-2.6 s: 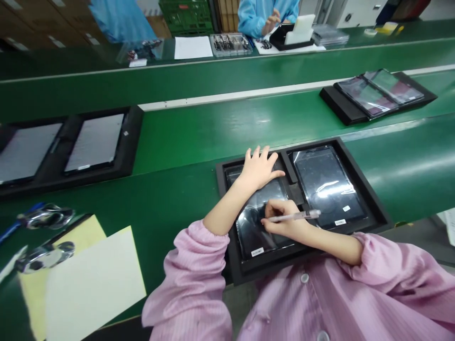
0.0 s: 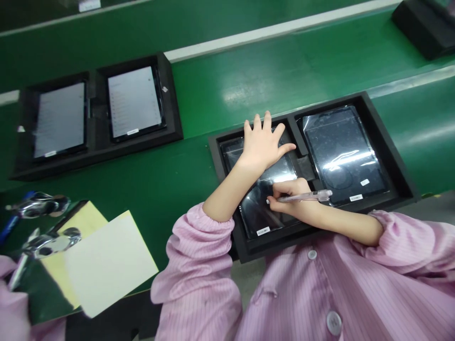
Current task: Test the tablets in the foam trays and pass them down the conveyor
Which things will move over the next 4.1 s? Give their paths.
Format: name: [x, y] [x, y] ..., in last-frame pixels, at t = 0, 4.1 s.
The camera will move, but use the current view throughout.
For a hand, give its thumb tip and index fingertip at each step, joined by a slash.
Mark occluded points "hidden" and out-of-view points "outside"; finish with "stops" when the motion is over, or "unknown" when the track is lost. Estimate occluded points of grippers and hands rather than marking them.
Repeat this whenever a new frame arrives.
black foam tray with two tablets: [307, 172] outside
white pen: [302, 198] outside
right hand: [269, 198]/[282, 202] outside

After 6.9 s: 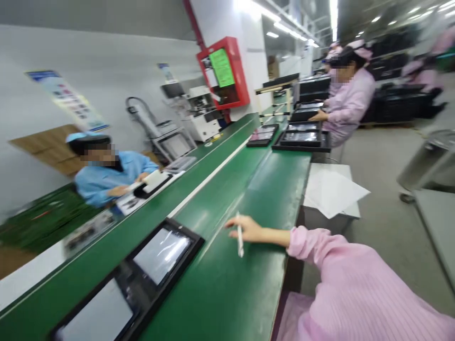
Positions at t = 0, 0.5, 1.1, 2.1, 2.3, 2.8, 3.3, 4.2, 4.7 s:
black foam tray with two tablets: [132, 289] [132, 289] [132, 289] [132, 289] [132, 289] [132, 289] [132, 289] [182, 259] outside
white pen: [240, 235] [337, 223] [300, 203] [309, 169] [302, 174] [299, 188] [292, 190] [298, 188] [279, 216]
printed paper form: [339, 192] [337, 193] [280, 178] [278, 206] stops
right hand: [231, 237]/[227, 229] [335, 216]/[329, 210] [298, 193]/[292, 194] [298, 157]/[296, 167] [287, 174]/[294, 179] [281, 190]/[290, 193] [281, 200]/[289, 200] [280, 194]/[292, 194] [262, 229]/[273, 226]

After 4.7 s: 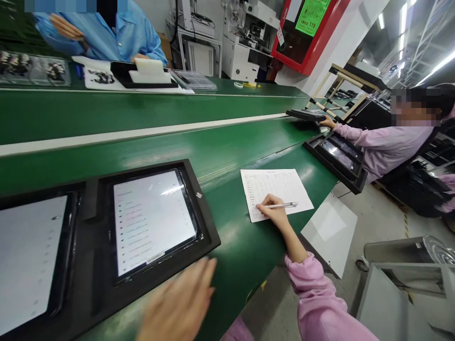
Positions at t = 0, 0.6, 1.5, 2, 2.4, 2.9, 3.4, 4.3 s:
white pen: [279, 206] [272, 208] [272, 207] [272, 206] [273, 206] [273, 206] [274, 206] [302, 204]
left hand: [202, 291]/[212, 265] [270, 248]/[261, 223] [268, 247]/[264, 222] [267, 246]/[262, 224] stops
right hand: [256, 205]/[265, 209] [252, 208]/[261, 213] [253, 209]/[262, 214] [255, 208]/[263, 213] [256, 208]/[264, 213] [256, 208]/[264, 213] [255, 208]/[263, 213] [285, 200]/[290, 208]

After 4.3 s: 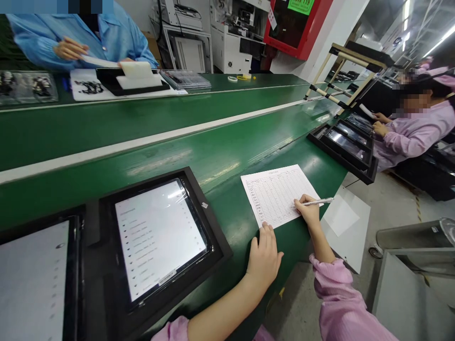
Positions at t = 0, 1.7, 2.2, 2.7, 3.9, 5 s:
black foam tray with two tablets: [102, 265] [66, 327] outside outside stops
left hand: [280, 248]/[272, 226] outside outside outside unknown

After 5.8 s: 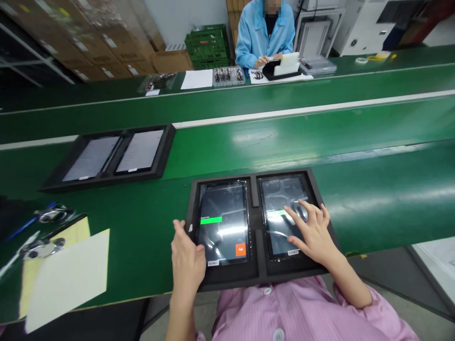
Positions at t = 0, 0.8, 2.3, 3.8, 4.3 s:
left hand: [200, 245]/[177, 220] [247, 208]/[237, 202] [233, 181]/[239, 182] [241, 182]/[243, 184] [242, 191]/[242, 183]
right hand: [285, 235]/[284, 210] [282, 195]/[281, 191] [289, 178]/[293, 177] [307, 186]/[300, 185] [304, 192]/[300, 183]

